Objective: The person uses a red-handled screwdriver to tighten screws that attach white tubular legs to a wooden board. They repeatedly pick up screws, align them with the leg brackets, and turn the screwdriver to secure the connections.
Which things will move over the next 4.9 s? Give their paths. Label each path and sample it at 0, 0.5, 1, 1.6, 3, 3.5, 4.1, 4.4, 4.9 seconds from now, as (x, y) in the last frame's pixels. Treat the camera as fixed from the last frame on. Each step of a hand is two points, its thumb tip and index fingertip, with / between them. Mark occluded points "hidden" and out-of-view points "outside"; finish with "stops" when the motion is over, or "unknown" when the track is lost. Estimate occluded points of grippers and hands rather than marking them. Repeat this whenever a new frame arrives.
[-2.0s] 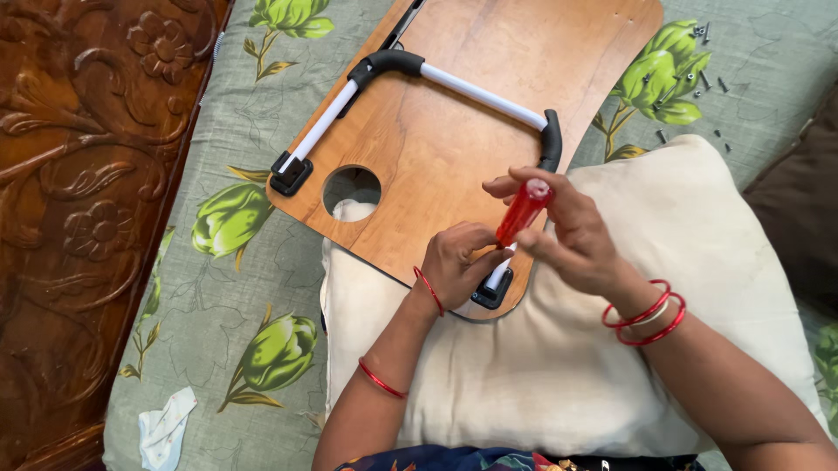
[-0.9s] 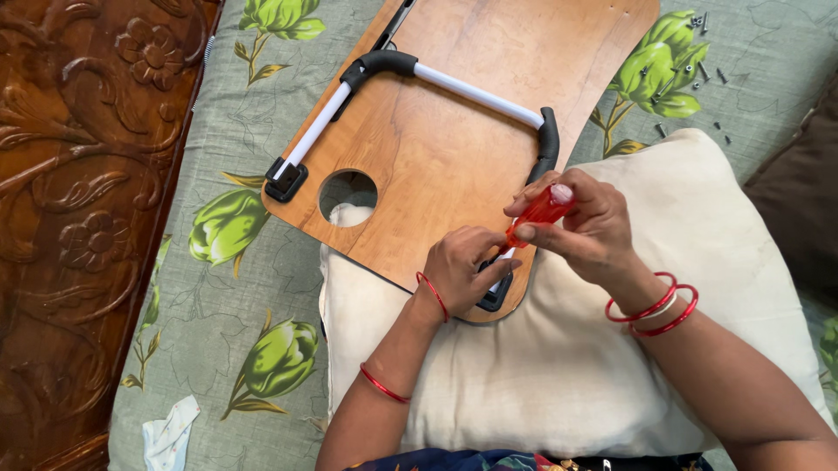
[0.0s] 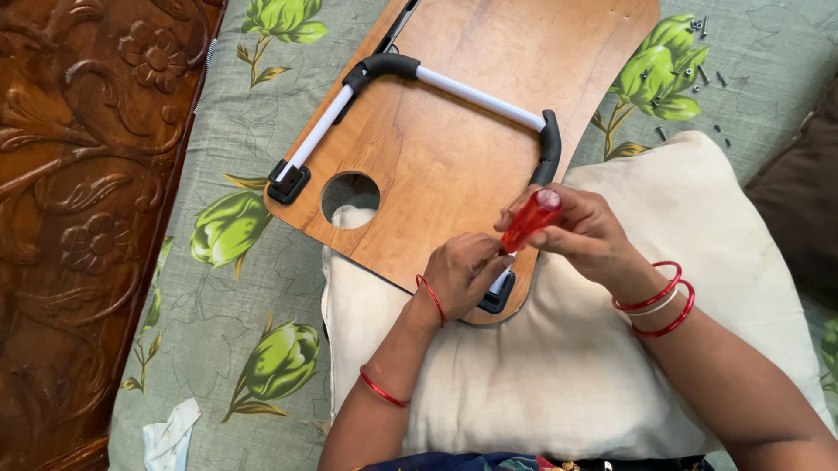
right hand: (534, 235)/(519, 215) (531, 232)/(519, 205) (529, 237)/(512, 200) (521, 246)/(502, 217) (508, 246)/(498, 217) (487, 248)/(510, 225) (499, 261)/(500, 235) (505, 242)/(505, 217) (525, 225)/(501, 188)

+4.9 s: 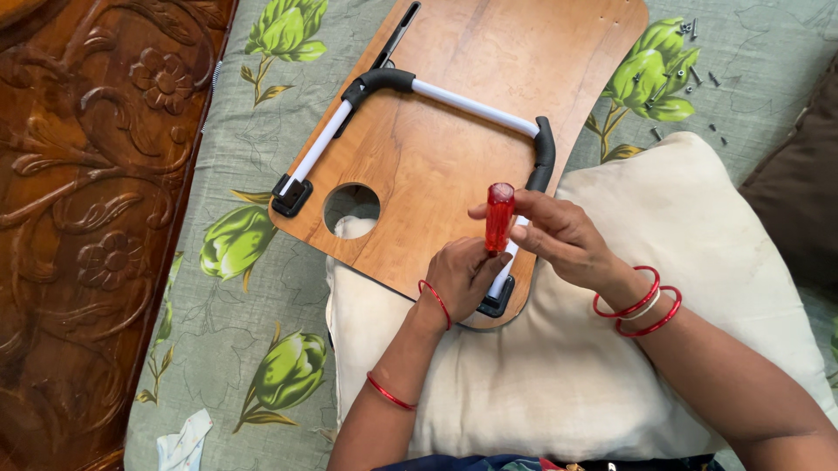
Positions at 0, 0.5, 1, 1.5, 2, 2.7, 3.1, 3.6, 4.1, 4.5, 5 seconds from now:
red-handled screwdriver: (496, 233) (500, 237) (510, 234) (506, 235) (520, 224) (568, 189) (578, 142) (592, 154) (748, 91) (718, 96) (714, 102)
left hand: (509, 252)/(490, 263) (512, 258)/(499, 261) (514, 267)/(503, 255) (507, 264)/(501, 251) (512, 264)/(499, 258) (511, 259)/(504, 252) (536, 248)/(525, 231) (583, 218)/(574, 200) (593, 197)/(586, 185) (593, 204)/(590, 190) (598, 206)/(594, 192)
right hand: (516, 229)/(491, 193) (497, 252)/(500, 222) (500, 251)/(519, 227) (491, 246)/(527, 238) (505, 234)/(527, 220) (531, 174)/(529, 168) (574, 153)/(592, 140) (578, 161)/(582, 154) (722, 94)/(795, 45) (703, 94)/(718, 87) (699, 97)/(714, 89)

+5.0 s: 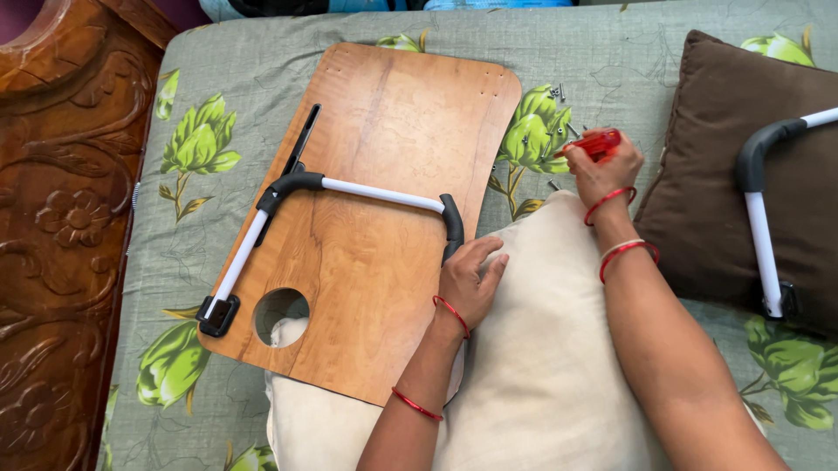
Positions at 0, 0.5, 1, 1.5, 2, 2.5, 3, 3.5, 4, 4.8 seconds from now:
red-handled screwdriver: (585, 145) (534, 186) (456, 242) (444, 249) (450, 247) (444, 242) (466, 332) (428, 353) (423, 361) (435, 345)
small metal screw: hidden (422, 210) (364, 284) (360, 285) (364, 284) (358, 278) (402, 392) (387, 387) hidden hidden
left hand: (505, 254)/(500, 240) (371, 259)/(392, 246) (339, 286)/(361, 280) (351, 279)/(358, 268) (354, 278)/(356, 261) (348, 274)/(349, 256) (357, 288)/(367, 275) (375, 280)/(385, 275) (409, 348)/(421, 322) (427, 374)/(439, 349)
right hand: (573, 143)/(583, 135) (564, 178)/(547, 171) (482, 231)/(467, 222) (464, 245)/(451, 229) (467, 242)/(457, 227) (459, 237)/(454, 216) (473, 325)/(469, 298) (426, 361)/(424, 344) (417, 389)/(429, 356) (424, 357)/(423, 307)

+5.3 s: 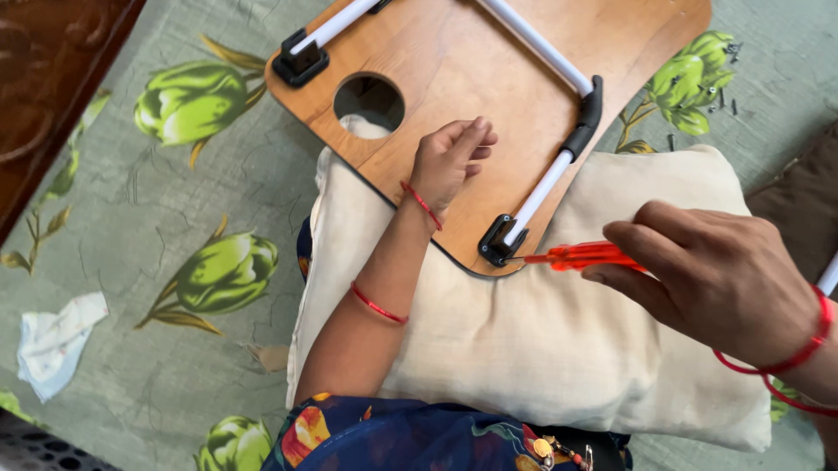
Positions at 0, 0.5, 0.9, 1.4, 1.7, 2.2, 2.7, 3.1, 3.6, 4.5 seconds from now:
red-handled screwdriver: (580, 256) (566, 258) (558, 254) (561, 256) (571, 252) (572, 250) (565, 251) (563, 254) (569, 246) (583, 249)
small metal screw: (509, 258) (489, 256) (488, 255) (488, 254) (493, 254) (493, 252) (493, 252) (494, 251) (499, 249) (508, 251)
left hand: (484, 120)/(495, 130) (524, 174)/(496, 199) (532, 176)/(505, 198) (534, 174)/(506, 196) (538, 173)/(510, 195) stops
right hand: (606, 286)/(606, 243) (604, 290)/(579, 258) (593, 281)/(575, 241) (617, 278)/(586, 253) (622, 281)/(598, 244) (651, 271)/(610, 252) (639, 279)/(589, 248) (631, 287)/(579, 258) (635, 275)/(590, 251) (628, 278)/(630, 245)

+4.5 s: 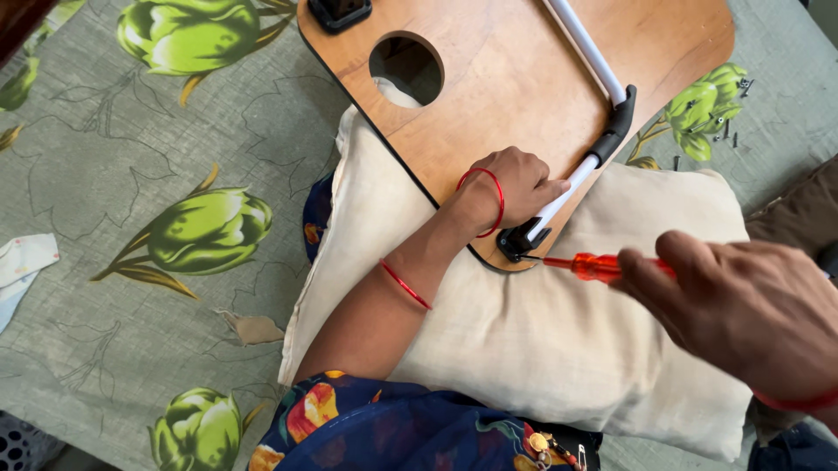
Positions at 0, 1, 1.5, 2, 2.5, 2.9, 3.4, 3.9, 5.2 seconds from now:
red-handled screwdriver: (602, 268) (584, 278) (587, 280) (580, 281) (606, 273) (718, 263) outside (801, 177) (742, 184)
left hand: (567, 183)/(530, 198) (565, 179)/(530, 197) (570, 183)/(530, 200) (573, 186)/(534, 199) (569, 186)/(531, 202) (567, 186)/(539, 193) (563, 197)/(552, 188) (566, 194)/(546, 188) (515, 159)/(512, 139)
right hand: (646, 303)/(648, 272) (600, 320)/(621, 306) (611, 312)/(606, 290) (604, 312)/(612, 298) (613, 312)/(638, 274) (716, 265)/(736, 257) outside (736, 177)/(747, 176) (729, 183)/(724, 187)

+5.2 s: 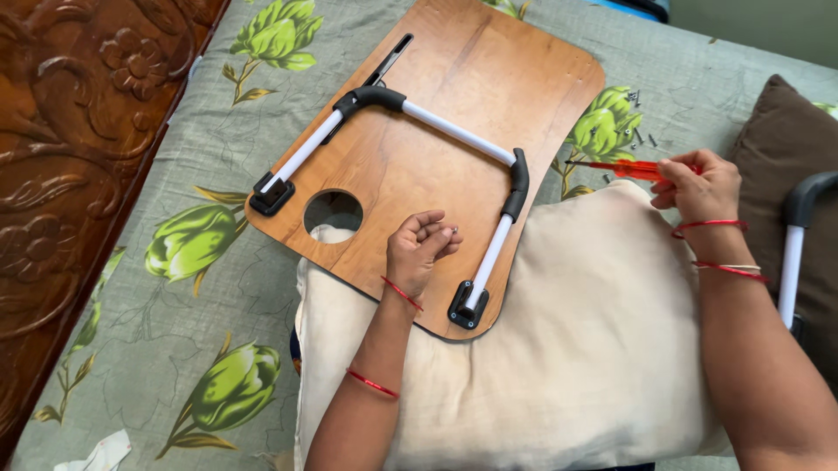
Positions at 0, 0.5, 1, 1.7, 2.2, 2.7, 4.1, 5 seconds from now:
red-handled screwdriver: (632, 169) (681, 171) stops
small metal screw: (568, 162) (493, 251) (502, 281) (490, 301) (485, 289) (480, 288) hidden hidden
left hand: (447, 230)/(443, 215) (485, 241)/(483, 227) (501, 267)/(503, 249) (471, 252)/(464, 257) (479, 260)/(465, 260) (481, 261)/(462, 256) (478, 260)/(458, 252) (501, 249)/(487, 229)
right hand: (661, 160)/(662, 163) (499, 276)/(493, 262) (507, 290)/(513, 280) (499, 313)/(513, 311) (497, 315)/(499, 311) (490, 312)/(496, 308) (491, 295)/(474, 276) (625, 163)/(626, 161)

